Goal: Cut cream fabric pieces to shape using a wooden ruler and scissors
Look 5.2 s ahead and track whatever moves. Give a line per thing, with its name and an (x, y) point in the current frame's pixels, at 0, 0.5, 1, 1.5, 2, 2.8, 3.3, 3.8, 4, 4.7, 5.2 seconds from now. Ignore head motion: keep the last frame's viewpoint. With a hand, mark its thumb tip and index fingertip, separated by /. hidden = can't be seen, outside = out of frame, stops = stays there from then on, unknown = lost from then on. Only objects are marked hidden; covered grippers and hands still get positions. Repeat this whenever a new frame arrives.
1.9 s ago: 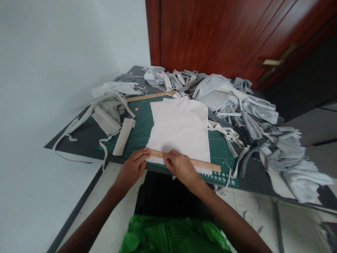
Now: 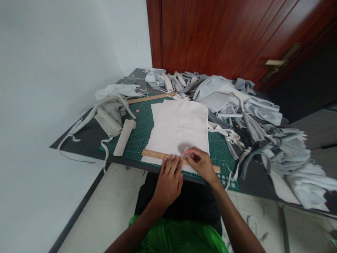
pink tailor's chalk: (185, 153) (152, 156) (143, 156) (144, 156) (153, 157) (146, 155) (143, 156) (152, 155) (159, 158) (145, 156) (144, 155)
left hand: (182, 175)/(184, 160) (181, 178)/(183, 168) (181, 174)/(186, 162) (181, 174)/(186, 163) (179, 171)/(183, 162) (179, 173)/(183, 164) (184, 175)/(185, 163) (180, 170)/(182, 161) (178, 174)/(180, 170) (182, 173)/(185, 161) (183, 174)/(186, 162)
right hand: (185, 155)/(184, 155) (154, 157)/(152, 160) (145, 156)/(145, 160) (147, 154)/(147, 157) (156, 156)/(156, 159) (151, 156)/(150, 158) (144, 155)/(145, 158) (154, 156)/(155, 158) (162, 157)/(161, 160) (148, 156)/(148, 159) (149, 155)/(148, 158)

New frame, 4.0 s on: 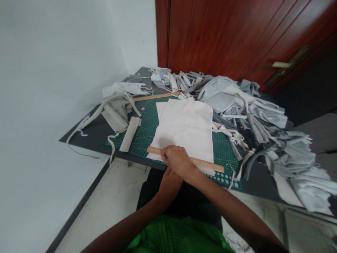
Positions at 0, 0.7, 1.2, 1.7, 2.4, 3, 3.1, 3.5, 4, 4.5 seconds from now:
pink tailor's chalk: (163, 155) (150, 152) (149, 151) (149, 152) (152, 152) (163, 156) (162, 155) (159, 154) (149, 152) (144, 151)
left hand: (180, 171)/(183, 168) (185, 171)/(189, 159) (186, 172)/(189, 160) (186, 172)/(188, 160) (183, 171)/(187, 162) (181, 174)/(183, 170) (181, 174)/(184, 170) (181, 174)/(185, 168) (184, 171)/(189, 160) (188, 174)/(188, 160)
right hand: (166, 154)/(165, 157) (152, 152)/(152, 155) (153, 152)/(152, 154) (151, 152)/(152, 156) (155, 153)/(154, 156) (165, 156)/(164, 159) (164, 156)/(163, 159) (161, 154)/(161, 159) (152, 153)/(151, 155) (145, 152)/(144, 155)

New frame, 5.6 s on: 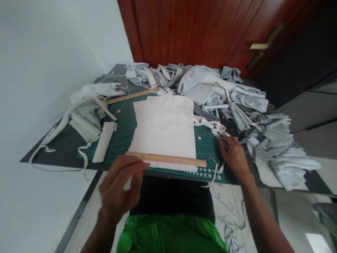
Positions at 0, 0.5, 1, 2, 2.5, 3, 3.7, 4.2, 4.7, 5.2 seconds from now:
large black scissors: (228, 124) (228, 124) (228, 126) (257, 176) (246, 181) (243, 178) (239, 174) (235, 173) stops
right hand: (221, 143)/(220, 139) (233, 139)/(231, 136) (228, 131)/(237, 130) (263, 190)/(258, 184) (257, 182)/(255, 187) unknown

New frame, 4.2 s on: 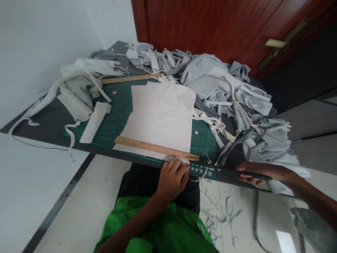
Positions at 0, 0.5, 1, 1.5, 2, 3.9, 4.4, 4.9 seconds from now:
large black scissors: (226, 171) (225, 171) (225, 171) (222, 170) (219, 170) (216, 167) stops

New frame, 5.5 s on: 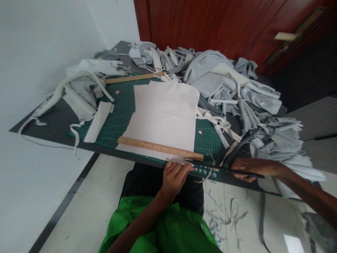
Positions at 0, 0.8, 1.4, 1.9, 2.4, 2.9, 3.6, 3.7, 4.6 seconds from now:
large black scissors: (221, 169) (215, 168) (214, 167) (214, 167) (214, 167) (214, 167) (214, 166) (213, 166) (214, 163)
left hand: (192, 167)/(191, 168) (193, 169)/(192, 169) (192, 171)/(192, 170) (179, 166)/(184, 163) stops
right hand: (236, 170)/(244, 178) (227, 176)/(236, 178) (226, 177)/(234, 178) (228, 177)/(236, 177) (228, 176)/(235, 178) (223, 175)/(233, 180) (222, 175)/(233, 179) (222, 174)/(234, 178) (222, 167)/(235, 171)

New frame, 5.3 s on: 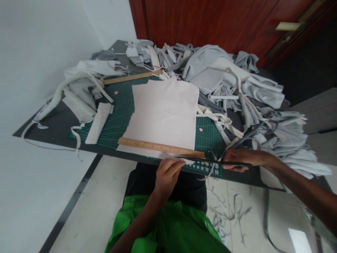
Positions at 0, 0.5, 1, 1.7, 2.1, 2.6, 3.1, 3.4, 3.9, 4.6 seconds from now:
large black scissors: (213, 162) (212, 163) (212, 164) (205, 163) (205, 164) (205, 164) (204, 165) (206, 164) (205, 162) (206, 157)
left hand: (180, 165)/(186, 163) (180, 164)/(186, 163) (180, 165)/(186, 164) (180, 165)/(186, 165) (183, 166)/(188, 168) (183, 167)/(189, 167) (181, 167)/(186, 167) (171, 160)/(172, 159) (170, 161)/(175, 163) (170, 161)/(175, 163)
right hand: (225, 165)/(235, 169) (222, 169)/(236, 173) (223, 167)/(234, 172) (214, 170)/(226, 175) (216, 173)/(224, 178) (215, 172)/(225, 178) (215, 176)/(226, 177) (217, 173)/(226, 179) (215, 171)/(225, 178) (214, 158)/(226, 164)

